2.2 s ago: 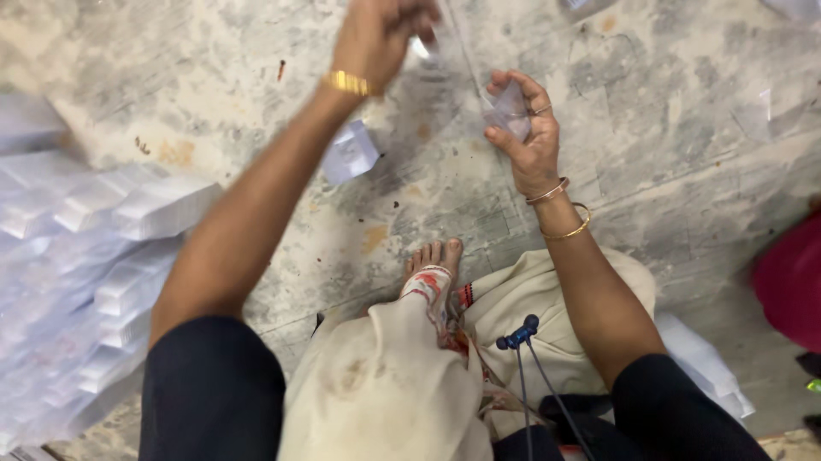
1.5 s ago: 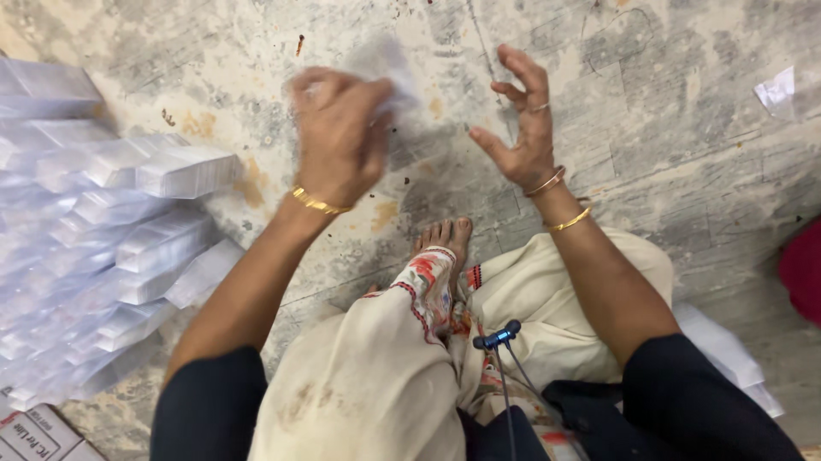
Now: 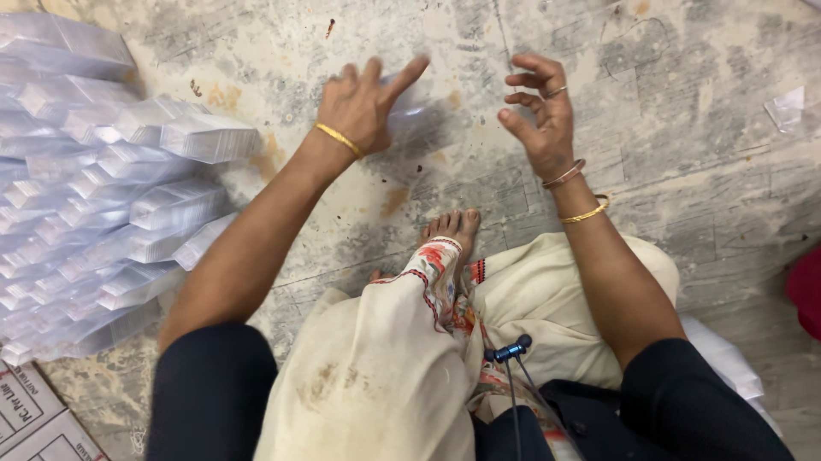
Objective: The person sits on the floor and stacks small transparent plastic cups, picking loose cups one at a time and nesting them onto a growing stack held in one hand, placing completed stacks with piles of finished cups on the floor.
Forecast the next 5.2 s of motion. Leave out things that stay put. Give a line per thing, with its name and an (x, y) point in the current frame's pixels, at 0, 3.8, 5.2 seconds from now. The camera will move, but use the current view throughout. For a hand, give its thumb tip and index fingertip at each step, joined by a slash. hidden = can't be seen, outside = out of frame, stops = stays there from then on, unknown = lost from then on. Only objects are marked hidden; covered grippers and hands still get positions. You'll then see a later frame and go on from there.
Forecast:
left hand: (379, 117)/(418, 59) (444, 14)/outside (312, 31)/(321, 27)
right hand: (499, 114)/(522, 63) (563, 65)/(578, 23) (487, 155)/(509, 82)

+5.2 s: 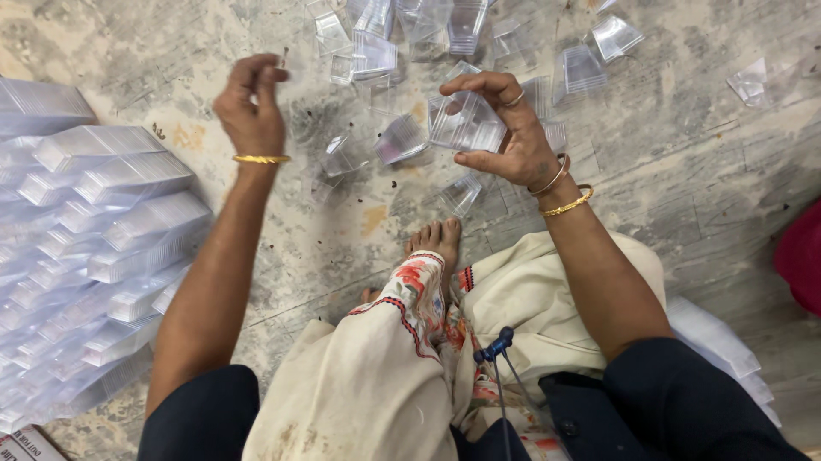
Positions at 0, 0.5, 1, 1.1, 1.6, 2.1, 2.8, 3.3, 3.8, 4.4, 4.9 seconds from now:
stack of clear plastic cups: (464, 123) (499, 73) (505, 91) (507, 90) (454, 124) (448, 138) (459, 138) (456, 139) (463, 135) (445, 140) (242, 106)
short stack of clear cups: (402, 141) (414, 134) (372, 129) (361, 114) (425, 135) hidden hidden hidden hidden hidden hidden
left hand: (267, 59)/(275, 54) (390, 176)/(416, 135) (371, 151)/(374, 144) (378, 143)/(378, 130) (425, 143)/(422, 122) (408, 140)/(413, 123) (434, 152)/(438, 127) (440, 164)/(433, 152) (432, 158)/(426, 147) (445, 171)/(411, 121) (251, 121)/(231, 81)
right hand: (457, 163)/(467, 89) (513, 97)/(509, 38) (498, 102)/(499, 52) (490, 107)/(494, 55) (452, 149)/(440, 102) (455, 151)/(441, 112) (467, 118)/(444, 106) (463, 125)/(445, 112) (477, 116)/(441, 114) (431, 167)/(436, 101) (446, 144)/(454, 82)

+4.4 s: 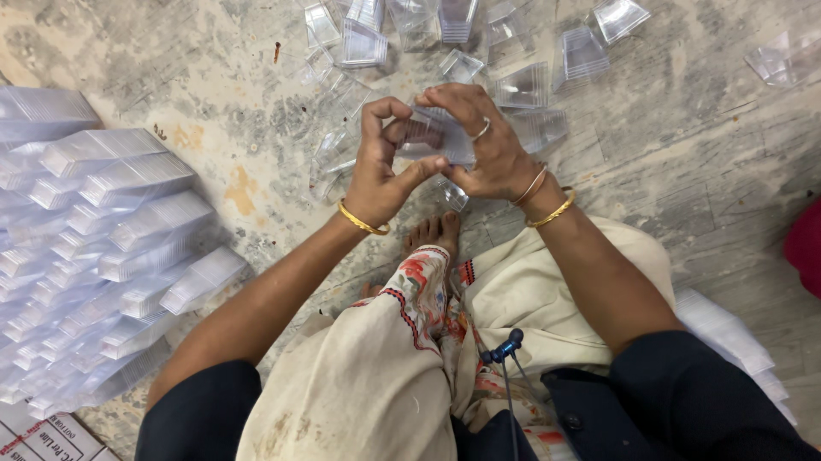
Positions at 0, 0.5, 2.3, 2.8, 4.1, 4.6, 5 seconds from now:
stack of clear plastic cups: (439, 133) (243, 104) (227, 104) stops
stack of clear plastic cups: hidden (442, 104) (495, 75) (469, 89) (459, 132) (484, 122) (490, 112)
short stack of clear cups: (363, 45) (363, 45) (378, 20) hidden hidden hidden hidden
short stack of clear cups: hidden hidden (421, 116) (421, 116) (421, 116) (421, 116) (407, 102)
left hand: (442, 163)/(406, 114) (251, 118)/(230, 79) outside (437, 118)/(434, 96) (408, 112)/(416, 96) (348, 92)/(356, 53) (388, 87)/(392, 77)
right hand: (429, 160)/(429, 93) (446, 135)/(452, 70) (468, 110)/(484, 38) (453, 133)/(471, 55) (464, 150)/(443, 93) (482, 101)/(484, 69) (466, 114)/(482, 72)

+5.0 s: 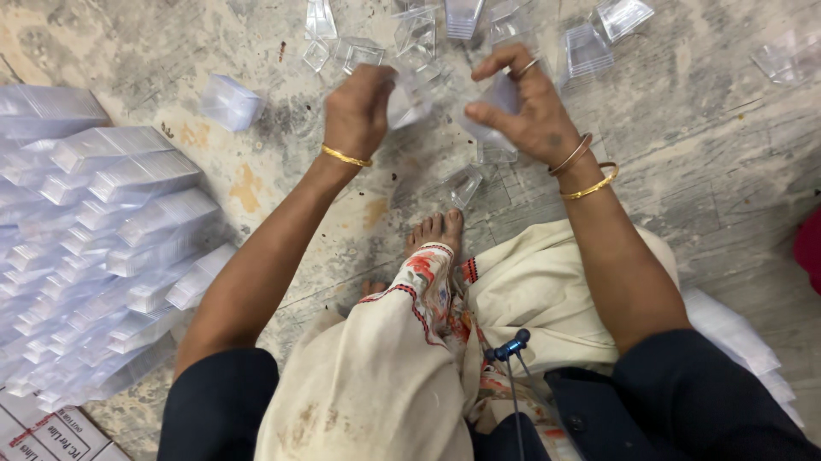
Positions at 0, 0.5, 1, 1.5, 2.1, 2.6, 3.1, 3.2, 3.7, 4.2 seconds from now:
stack of clear plastic cups: (232, 102) (232, 102) (232, 102) (232, 102) (232, 102) (232, 102) (231, 108) (225, 105) (231, 120) (229, 171)
stack of clear plastic cups: (493, 110) (497, 85) (481, 96) (476, 91) (452, 107) (400, 121) (229, 97) (226, 98) (234, 113) (230, 164)
left hand: (390, 85)/(394, 75) (428, 80)/(415, 34) (390, 57)/(379, 33) (344, 86)/(362, 71) (452, 135)/(442, 97) (406, 151)/(386, 114) (249, 115)/(226, 93) (258, 122)/(260, 101) (261, 126)/(211, 102) (278, 157)/(232, 137)
right hand: (468, 112)/(485, 71) (486, 94)/(495, 26) (466, 112)/(475, 43) (466, 117)/(473, 44) (446, 141)/(454, 65) (451, 149)/(445, 61) (460, 121)/(457, 58) (462, 118)/(461, 56) (474, 104)/(470, 51) (477, 100)/(471, 56)

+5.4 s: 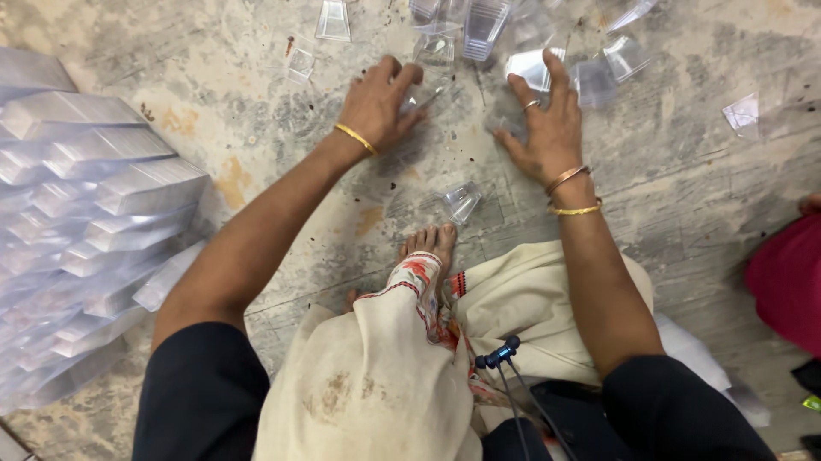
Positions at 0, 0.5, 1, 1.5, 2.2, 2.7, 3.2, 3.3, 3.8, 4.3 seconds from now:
stack of clear plastic cups: (593, 83) (545, 72) (521, 86) (491, 128) (504, 120) (514, 107) (494, 141) (495, 141) (530, 135) (534, 171)
clear plastic cup: (421, 92) (385, 108) (382, 75) (452, 122) hidden hidden hidden hidden hidden hidden
clear plastic cup: hidden hidden hidden hidden (430, 46) (429, 33) (473, 117) (475, 118) (424, 85) (258, 85)
left hand: (416, 113)/(414, 79) (398, 123)/(388, 107) (396, 111)/(390, 95) (448, 161)/(455, 144) (416, 96)/(432, 82) (409, 51)/(418, 37) (456, 111)/(466, 69) (461, 112)/(468, 89) (393, 63)/(386, 47) (223, 57)/(230, 38)
right hand: (495, 138)/(505, 77) (516, 86)/(579, 58) (502, 111)/(530, 66) (475, 158)/(467, 98) (524, 108)/(501, 71) (540, 87)/(510, 57) (504, 125)/(480, 97) (496, 132)/(476, 101) (553, 128)/(512, 94) (557, 168)/(527, 134)

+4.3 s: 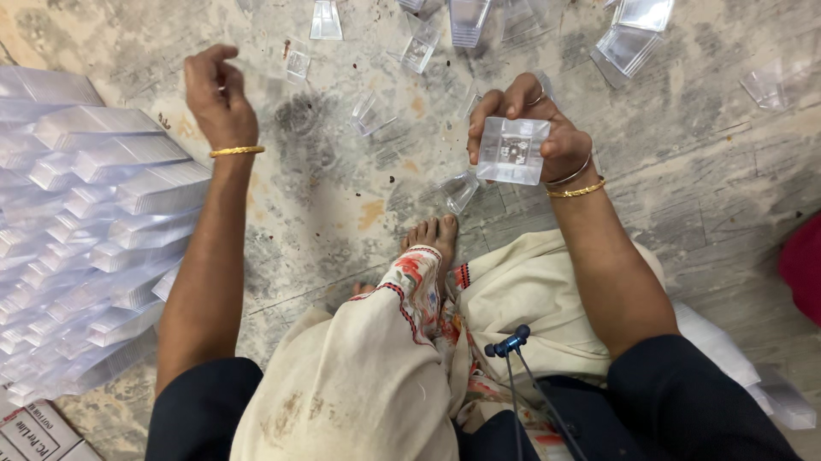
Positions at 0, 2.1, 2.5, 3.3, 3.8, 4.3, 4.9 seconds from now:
stack of clear plastic cups: (512, 150) (516, 101) (509, 97) (520, 102) (502, 114) (502, 96) (544, 92)
short stack of clear cups: (468, 20) (461, 29) (490, 44) hidden hidden hidden hidden
left hand: (229, 66)/(233, 47) (462, 22)/(451, 8) (482, 45)/(477, 44) unknown
right hand: (547, 149)/(515, 116) (538, 80)/(518, 59) (497, 98)/(526, 31) (520, 89)/(522, 49) (503, 118)/(506, 61) (495, 109)/(517, 38) (589, 50)/(537, 27)

